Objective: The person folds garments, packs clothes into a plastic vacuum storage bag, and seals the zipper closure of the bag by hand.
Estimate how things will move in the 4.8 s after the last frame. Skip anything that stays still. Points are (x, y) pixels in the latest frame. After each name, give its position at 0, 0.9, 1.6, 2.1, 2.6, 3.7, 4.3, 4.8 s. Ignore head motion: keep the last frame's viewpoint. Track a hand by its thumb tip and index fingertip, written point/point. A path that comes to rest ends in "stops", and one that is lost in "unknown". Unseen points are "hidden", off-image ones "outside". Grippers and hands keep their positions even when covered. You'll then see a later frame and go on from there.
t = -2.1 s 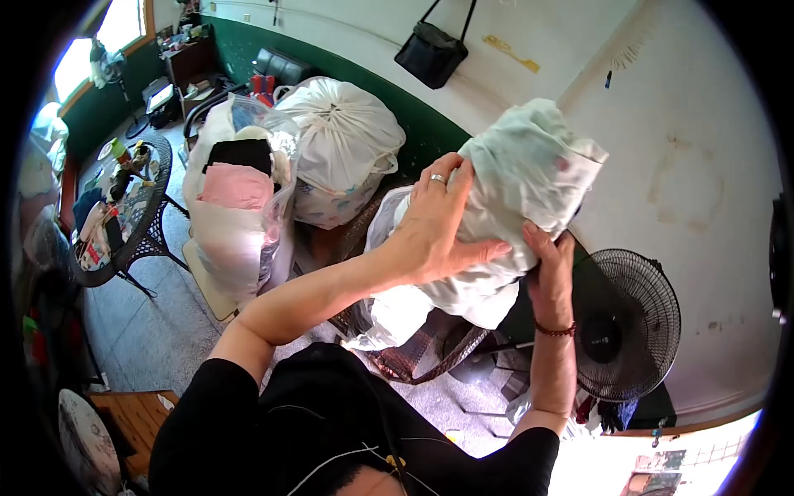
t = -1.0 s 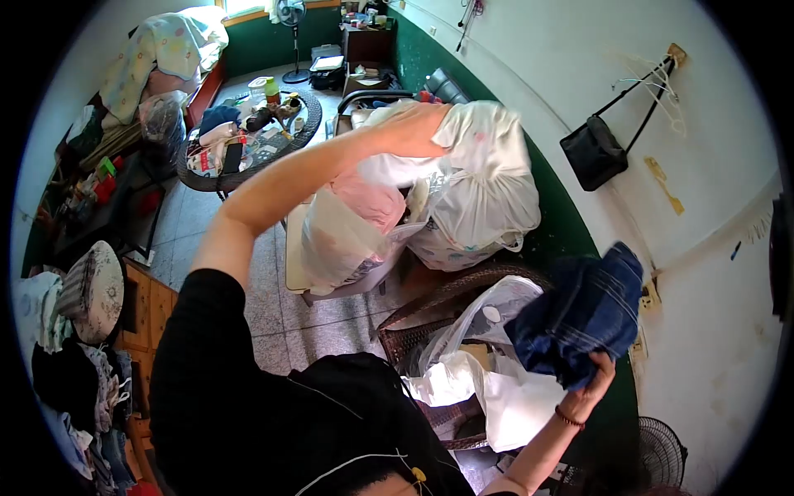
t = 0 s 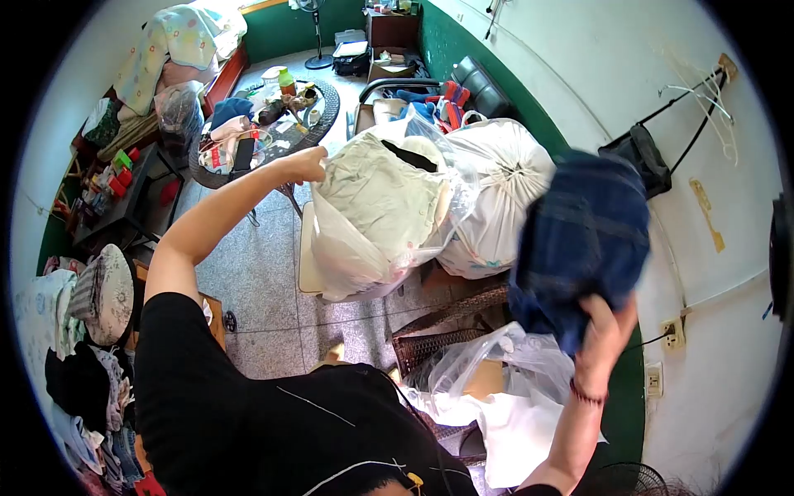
dark blue denim shorts: (583, 242) (447, 160) outside outside outside outside outside outside
clear vacuum storage bag full of clothes: (378, 217) (345, 200) (360, 249) stops
left hand: (320, 175)/(325, 159) (317, 147)/(314, 141) outside/(366, 484) outside outside unknown
right hand: (590, 299)/(607, 262) (465, 191)/(476, 172) outside outside outside outside unknown

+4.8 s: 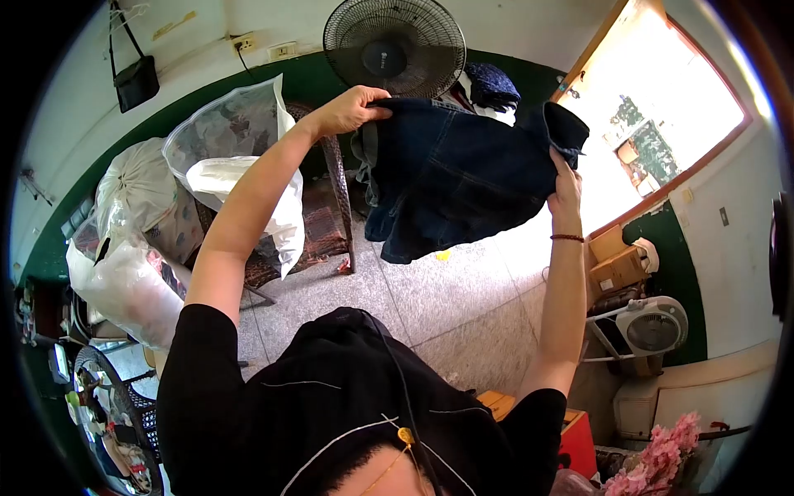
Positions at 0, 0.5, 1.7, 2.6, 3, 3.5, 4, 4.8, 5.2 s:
dark blue denim shorts: (459, 174) (372, 228) (379, 233) (414, 272) (449, 284) (412, 298) (420, 291) (418, 306) (430, 282)
left hand: (392, 117)/(399, 114) (367, 222)/(368, 216) (376, 250)/(388, 250) (336, 277)/(335, 274) (456, 235)/(444, 236) (441, 249)/(429, 247) (400, 227)/(406, 232) (431, 285)/(422, 286) (420, 215)/(416, 211)
right hand: (549, 149)/(550, 148) (307, 256)/(304, 230) (456, 262)/(468, 257) (473, 269)/(482, 261) (455, 293)/(451, 279) (438, 303)/(440, 295) (439, 293)/(438, 287) (429, 314)/(414, 303) (458, 297)/(467, 291)

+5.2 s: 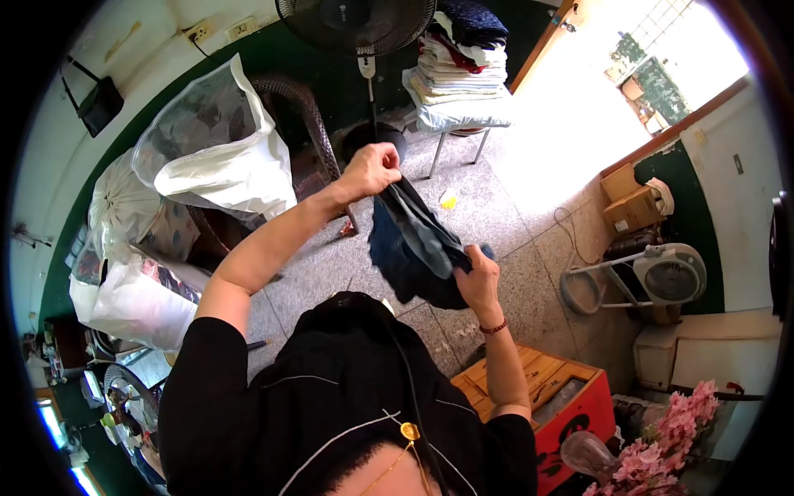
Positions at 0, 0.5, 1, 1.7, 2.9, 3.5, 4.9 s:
dark blue denim shorts: (419, 248) (411, 221) (370, 220) (384, 219) (379, 239) (458, 246) (451, 286)
left hand: (398, 174)/(394, 170) (406, 163)/(415, 165) (365, 159)/(373, 159) (366, 156)/(377, 156) (396, 185)/(401, 185) (434, 246)/(453, 228) (474, 244)/(497, 228)
right hand: (454, 261)/(462, 254) (446, 255)/(452, 232) (405, 235)/(407, 223) (379, 237)/(387, 224) (386, 209)/(395, 192) (504, 192)/(510, 179) (501, 273)/(484, 254)

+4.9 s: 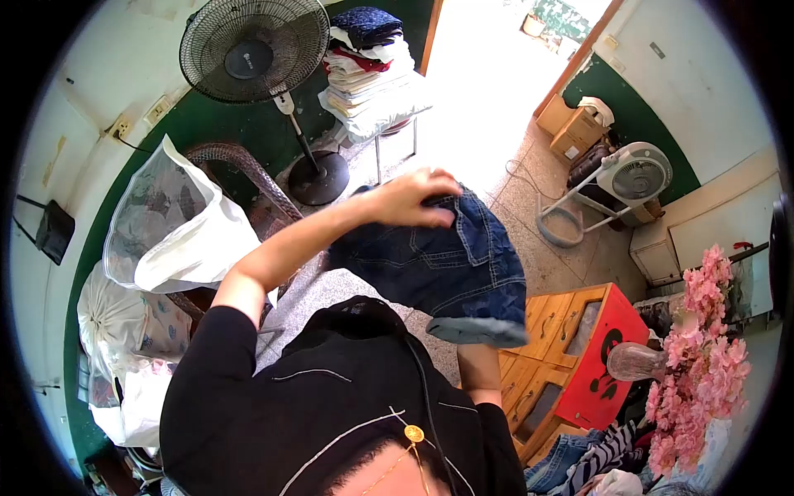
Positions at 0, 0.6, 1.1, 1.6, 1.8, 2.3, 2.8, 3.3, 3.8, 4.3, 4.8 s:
dark blue denim shorts: (440, 260) (464, 271) (477, 284) (444, 268) (451, 271) (440, 261) (440, 290) (464, 263) (507, 385) outside outside
left hand: (444, 215)/(459, 193) (430, 221)/(435, 215) (457, 242)/(468, 232) (435, 202)/(443, 204) (429, 204)/(438, 206) (397, 211)/(408, 208) (428, 292)/(450, 257) (460, 251)/(475, 268) (529, 328)/(562, 322) (469, 302)/(484, 296) (441, 289)/(448, 284)
right hand: (479, 230)/(457, 222) (497, 231)/(474, 218) (551, 271)/(525, 248) (527, 314)/(507, 291) (511, 312)/(491, 292) (483, 287)/(492, 279) (458, 277)/(473, 262) (457, 358)/(467, 348) (520, 418)/(543, 401) outside outside

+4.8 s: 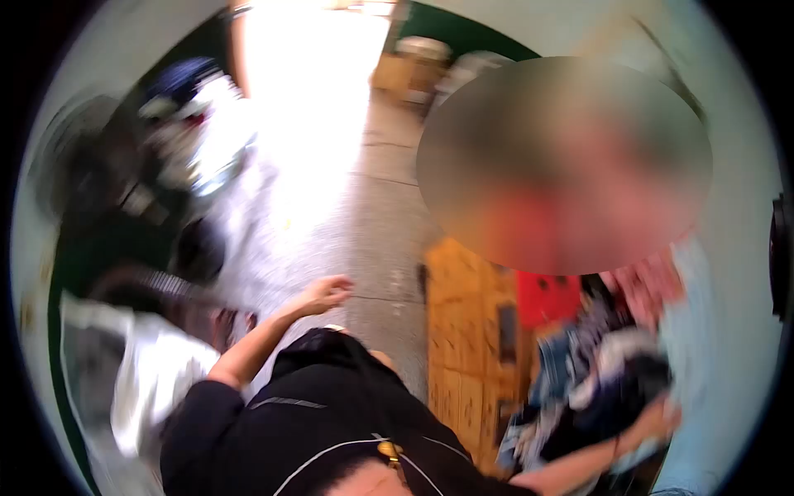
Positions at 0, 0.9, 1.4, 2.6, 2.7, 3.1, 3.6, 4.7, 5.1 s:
black folded garment: hidden hidden (112, 437) hidden hidden hidden hidden (109, 401) (83, 443)
clear and white vacuum storage bag: (130, 378) (91, 437) (104, 388) (156, 387) (155, 383) (159, 384) (162, 381) (178, 401) (178, 401)
left hand: (347, 294)/(351, 286) (142, 445)/(113, 439) (134, 438)/(133, 435) (114, 432)/(109, 427) (113, 430)/(108, 425) (115, 430)/(110, 427) (118, 432)/(114, 431) (119, 473)/(91, 449) unknown
right hand: (665, 390)/(660, 404) (125, 394)/(94, 391) (127, 316)/(131, 313) (196, 389)/(186, 384) (195, 388)/(186, 384) (194, 385)/(184, 382) (195, 385)/(185, 383) (97, 398)/(92, 404) unknown

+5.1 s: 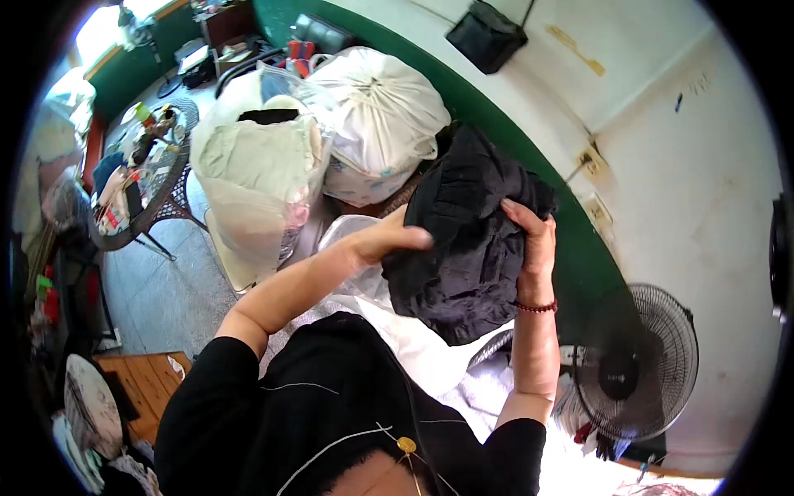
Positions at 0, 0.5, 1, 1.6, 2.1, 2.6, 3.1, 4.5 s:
black folded garment: (465, 236) (371, 132) (251, 156) (258, 165) (232, 164) (256, 164) stops
tan folded garment: (438, 283) (438, 283) (438, 283) (438, 283) (438, 283) hidden hidden (381, 149)
clear and white vacuum storage bag: (391, 316) (391, 316) (391, 316) (391, 316) (391, 316) (406, 305) (435, 294) (300, 281)
clear vacuum storage bag full of clothes: (261, 174) (261, 174) (250, 177) (243, 171) (252, 169) (260, 157) (260, 157) (251, 184)
left hand: (425, 239)/(460, 204) (301, 129)/(305, 126) (192, 173)/(184, 164) (180, 166)/(183, 164) (189, 160)/(191, 159) (331, 246)/(337, 207) (425, 212)/(422, 207) (253, 99)/(245, 87)
right hand: (511, 208)/(503, 200) (395, 116)/(372, 110) (253, 157)/(242, 141) (231, 204)/(216, 202) (220, 172)/(211, 155) (389, 290)/(392, 296) (424, 283)/(426, 286) (376, 148)/(380, 135)

